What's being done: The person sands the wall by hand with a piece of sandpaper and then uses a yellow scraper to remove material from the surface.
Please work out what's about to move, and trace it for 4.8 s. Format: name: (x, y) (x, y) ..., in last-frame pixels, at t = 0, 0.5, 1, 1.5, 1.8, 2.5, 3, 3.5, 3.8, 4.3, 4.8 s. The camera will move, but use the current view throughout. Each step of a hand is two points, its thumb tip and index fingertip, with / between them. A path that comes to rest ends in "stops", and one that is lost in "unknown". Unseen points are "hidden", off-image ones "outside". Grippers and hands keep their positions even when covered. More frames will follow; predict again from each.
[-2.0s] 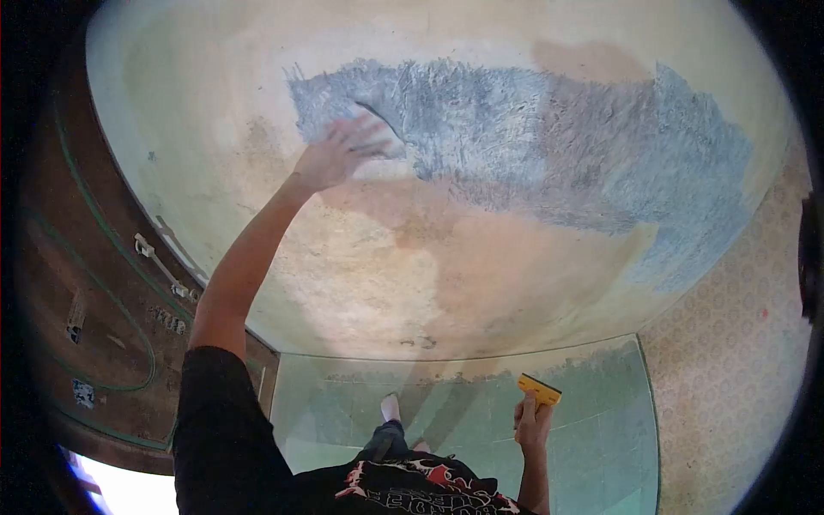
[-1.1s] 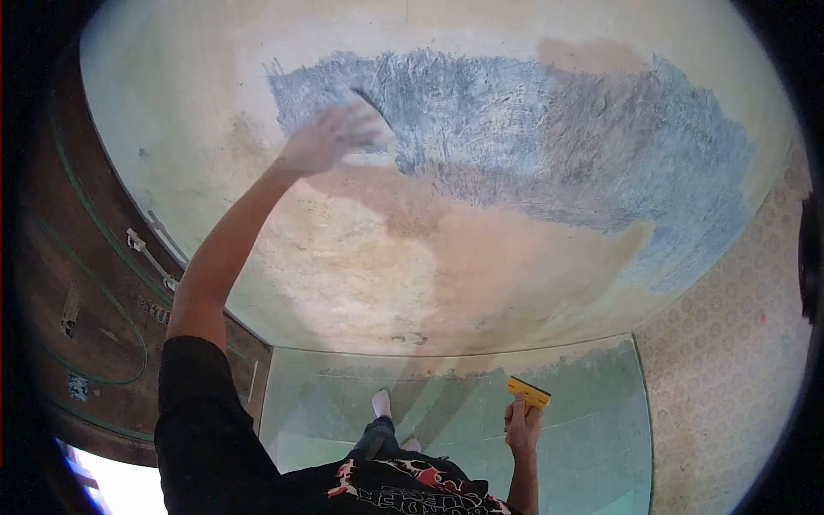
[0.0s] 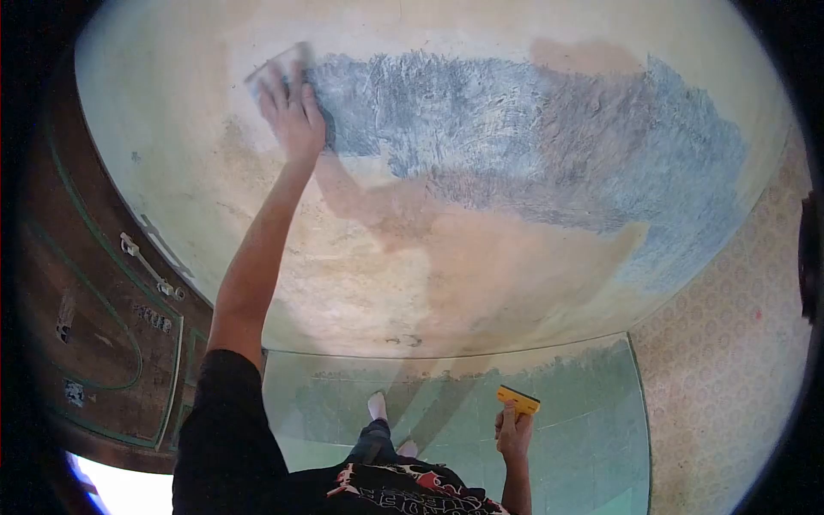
folded piece of sandpaper: (278, 70) (377, 103) (330, 80) (390, 178) (373, 352) (342, 370) (409, 372) (556, 366) (591, 309) (641, 143) (645, 125)
yellow scraper: (516, 406) (517, 401) (517, 401) (517, 407) (521, 417) (447, 382) (503, 362) (593, 328) (608, 267) (655, 115) (660, 100)
left hand: (332, 99)/(328, 69) (363, 140)/(390, 125) (333, 116)/(346, 88) (377, 209)/(403, 196) (369, 346)/(378, 343) (341, 335)/(347, 352) (438, 342)/(442, 355) (570, 328)/(566, 332) (602, 268)/(599, 272) (648, 103)/(649, 121) (652, 83)/(651, 101)
right hand: (509, 401)/(503, 417) (510, 397)/(505, 412) (511, 398)/(503, 416) (509, 406)/(501, 422) (515, 414)/(506, 428) (439, 386)/(440, 397) (500, 358)/(488, 373) (594, 320)/(583, 336) (613, 258)/(601, 274) (660, 110)/(643, 112) (666, 95)/(651, 97)

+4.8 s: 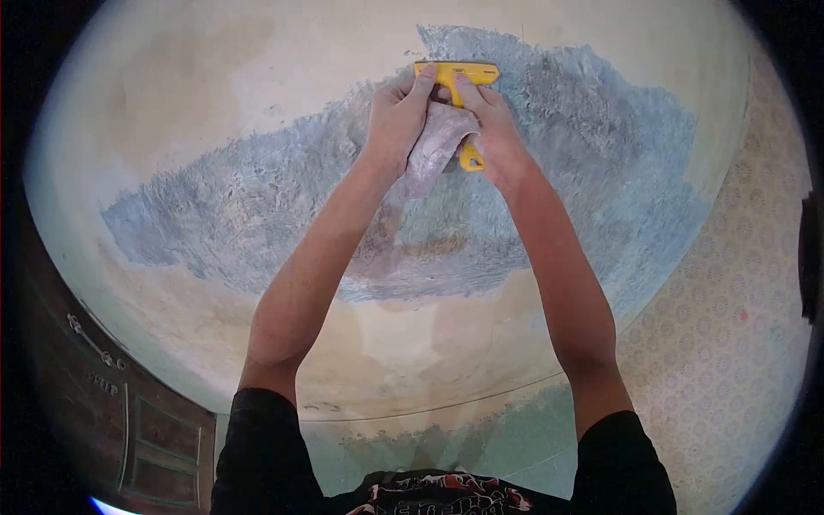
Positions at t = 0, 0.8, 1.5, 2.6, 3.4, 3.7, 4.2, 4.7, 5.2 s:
folded piece of sandpaper: (438, 142) (438, 135) (440, 135) (441, 146) (437, 148) (420, 165) (372, 172) (376, 169) (373, 164)
yellow scraper: (457, 88) (460, 83) (459, 84) (458, 80) (454, 87) (428, 100) (391, 108) (393, 103) (393, 98)
left hand: (428, 68)/(447, 96) (435, 65)/(446, 91) (435, 71)/(447, 89) (432, 75)/(439, 91) (422, 77)/(432, 97) (396, 94)/(411, 112) (363, 97)/(377, 115) stops
right hand: (462, 74)/(441, 92) (458, 69)/(441, 93) (456, 70)/(439, 82) (459, 70)/(444, 91) (449, 101)/(457, 100) (426, 114)/(417, 127) (392, 113)/(381, 130) (397, 114)/(384, 127) (393, 106)/(384, 121)

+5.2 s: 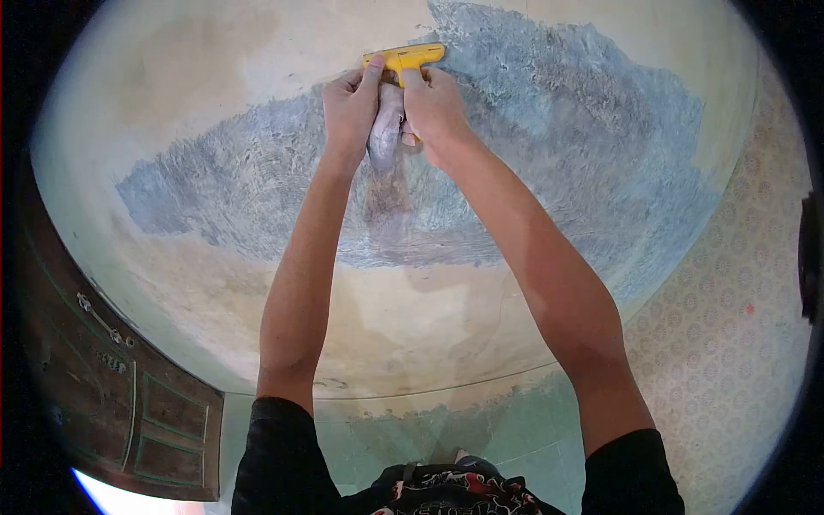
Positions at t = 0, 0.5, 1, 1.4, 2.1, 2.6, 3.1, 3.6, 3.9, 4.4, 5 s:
folded piece of sandpaper: (386, 126) (383, 127) (354, 149) (331, 175) (381, 143) (420, 121) (419, 110) (420, 128) (420, 127) (418, 123) (417, 117)
yellow scraper: (406, 66) (404, 70) (388, 109) (378, 101) (385, 76) (387, 72) (386, 70) (389, 82) (390, 79) (388, 77) (388, 72)
left hand: (378, 59)/(389, 80) (376, 62)/(389, 82) (364, 82)/(376, 99) (324, 93)/(327, 99) (392, 141)/(403, 120) (413, 125)/(413, 90) (412, 100)/(413, 66) (406, 130)/(412, 89) (413, 124)/(416, 92) stops
right hand: (406, 71)/(397, 85) (402, 77)/(395, 92) (399, 155)/(389, 112) (372, 128)/(354, 118) (376, 128)/(374, 118) (379, 131)/(379, 123) (374, 129)/(370, 127) (388, 152)/(381, 142) (403, 162)/(385, 142) (395, 155)/(379, 141) (391, 146)/(377, 140)

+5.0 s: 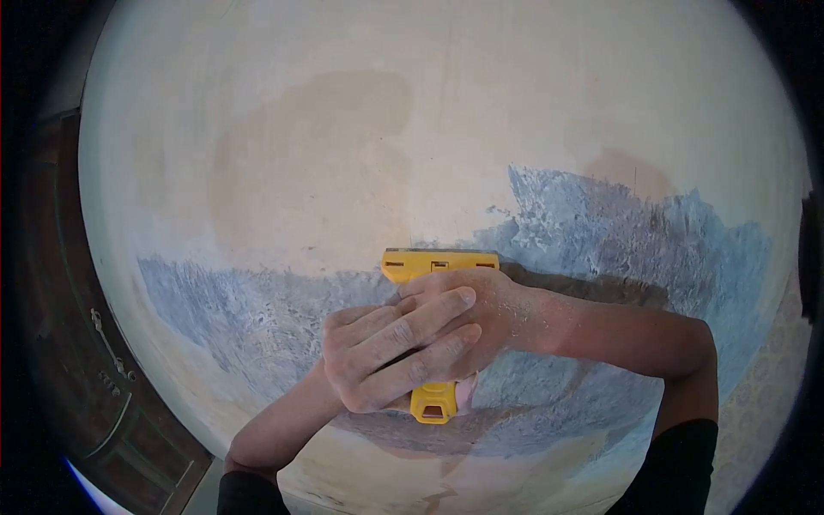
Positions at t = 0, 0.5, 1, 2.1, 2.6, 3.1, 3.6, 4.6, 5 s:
folded piece of sandpaper: (465, 389) (463, 390) (462, 391) (460, 393) (465, 393) (466, 397) (463, 399) outside outside
yellow scraper: (439, 281) (436, 279) (436, 281) (437, 285) (441, 287) (443, 290) (437, 294) (488, 444) (470, 512)
left hand: (458, 381)/(468, 342) (450, 382)/(464, 337) (440, 385)/(466, 338) (453, 387)/(465, 338) (454, 389)/(471, 339) (453, 386)/(469, 342) (456, 388)/(467, 347) (286, 482)/(301, 486) (344, 495)/(352, 507)
right hand: (429, 375)/(413, 364) (426, 374)/(407, 363) (423, 376)/(406, 358) (416, 370)/(404, 354) (419, 367)/(400, 356) (430, 375)/(404, 365) (412, 371)/(409, 366) (481, 451)/(484, 465) (479, 494)/(475, 502)

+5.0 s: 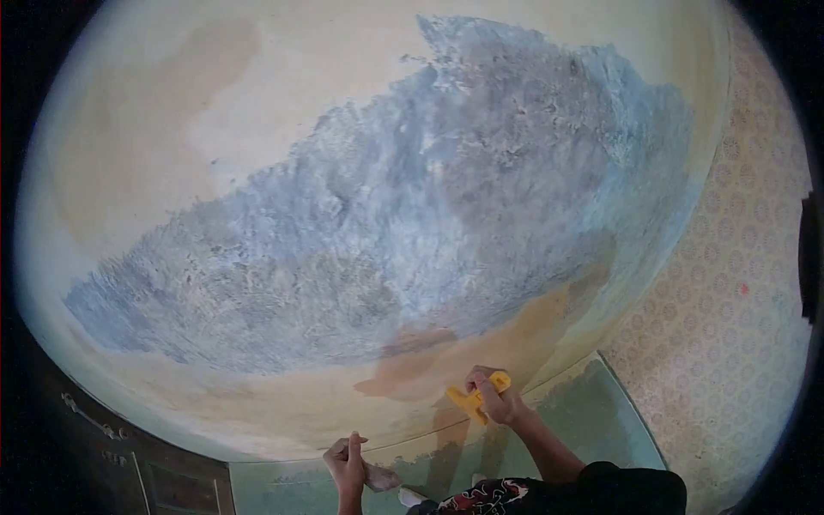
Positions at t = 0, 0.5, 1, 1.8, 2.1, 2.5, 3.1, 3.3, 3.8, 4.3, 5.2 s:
folded piece of sandpaper: (379, 478) (470, 455) (560, 435) (539, 447) (546, 450) (544, 464) (491, 486) (492, 476) (458, 478) (415, 467) (406, 239)
yellow scraper: (475, 400) (543, 427) (572, 429) (572, 422) (563, 432) (566, 443) (552, 439) (535, 450) (480, 457) (431, 434) (450, 130)
left hand: (350, 434)/(364, 443) (434, 429)/(448, 434) (536, 411)/(543, 417) (535, 467)/(509, 456) (573, 465)/(533, 438) (558, 472)/(530, 450) (515, 479)/(500, 479) (510, 467)/(504, 465) (469, 466)/(467, 453) (428, 457)/(427, 437) (379, 216)/(442, 144)
right hand: (476, 378)/(475, 388) (531, 420)/(520, 421) (562, 450)/(561, 437) (559, 444)/(567, 435) (554, 457)/(563, 447) (558, 471)/(557, 462) (550, 449)/(543, 439) (538, 468)/(530, 456) (488, 488)/(479, 475) (441, 455)/(433, 458) (461, 177)/(429, 195)

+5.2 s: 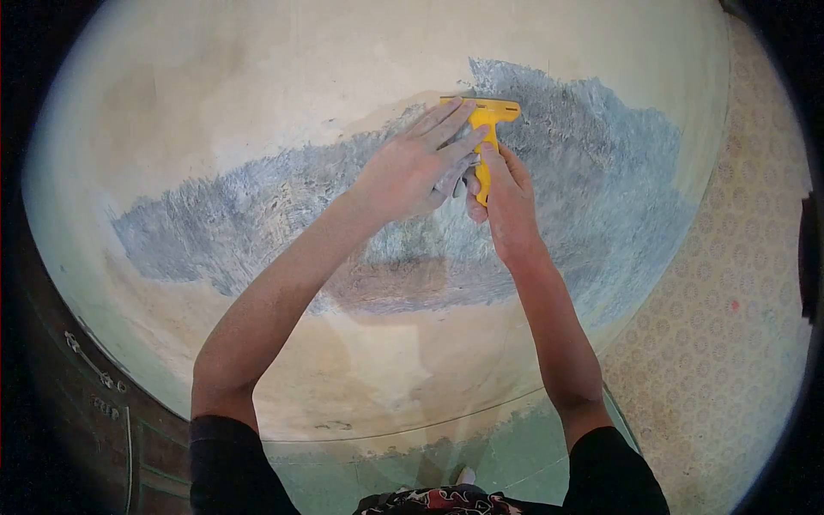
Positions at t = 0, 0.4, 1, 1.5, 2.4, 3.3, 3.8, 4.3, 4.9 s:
folded piece of sandpaper: (457, 176) (456, 171) (457, 164) (455, 166) (459, 166) (459, 166) (461, 163) stops

